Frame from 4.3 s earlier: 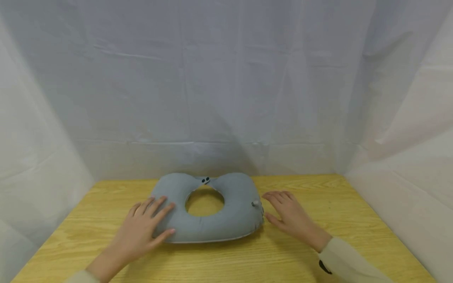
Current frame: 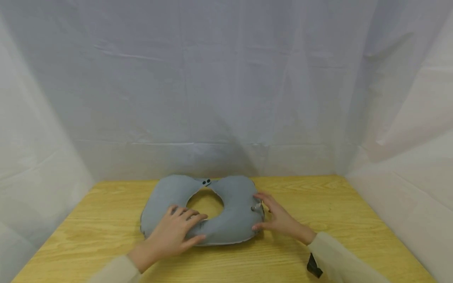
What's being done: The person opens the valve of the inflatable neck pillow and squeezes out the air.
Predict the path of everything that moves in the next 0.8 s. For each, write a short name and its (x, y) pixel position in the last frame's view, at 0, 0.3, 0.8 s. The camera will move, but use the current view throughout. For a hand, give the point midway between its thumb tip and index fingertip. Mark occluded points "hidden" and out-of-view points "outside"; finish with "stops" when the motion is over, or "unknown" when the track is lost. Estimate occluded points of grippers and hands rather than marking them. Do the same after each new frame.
left hand: (203, 224) (214, 221) (228, 215)

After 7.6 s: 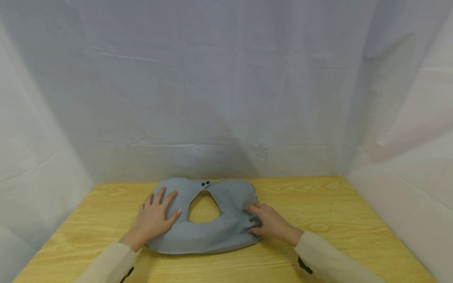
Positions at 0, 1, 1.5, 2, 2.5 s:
left hand: (174, 198) (176, 203) (179, 205) (180, 207) (180, 209)

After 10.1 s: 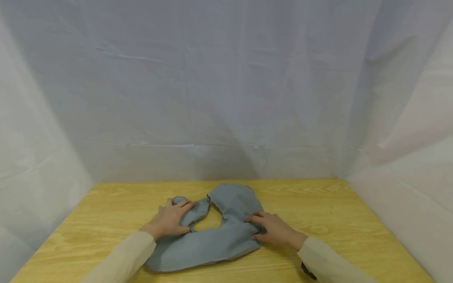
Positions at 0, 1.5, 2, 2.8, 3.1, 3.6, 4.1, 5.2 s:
left hand: (191, 211) (191, 213) (191, 213) (189, 216) (190, 222) (192, 224) stops

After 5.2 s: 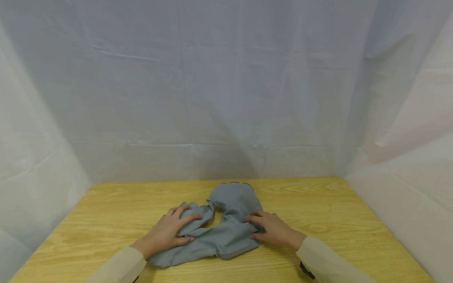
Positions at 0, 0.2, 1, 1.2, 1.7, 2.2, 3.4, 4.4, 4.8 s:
left hand: (194, 224) (194, 224) (185, 231) (182, 234) (182, 236) (183, 234) (185, 235) (189, 225) (190, 226)

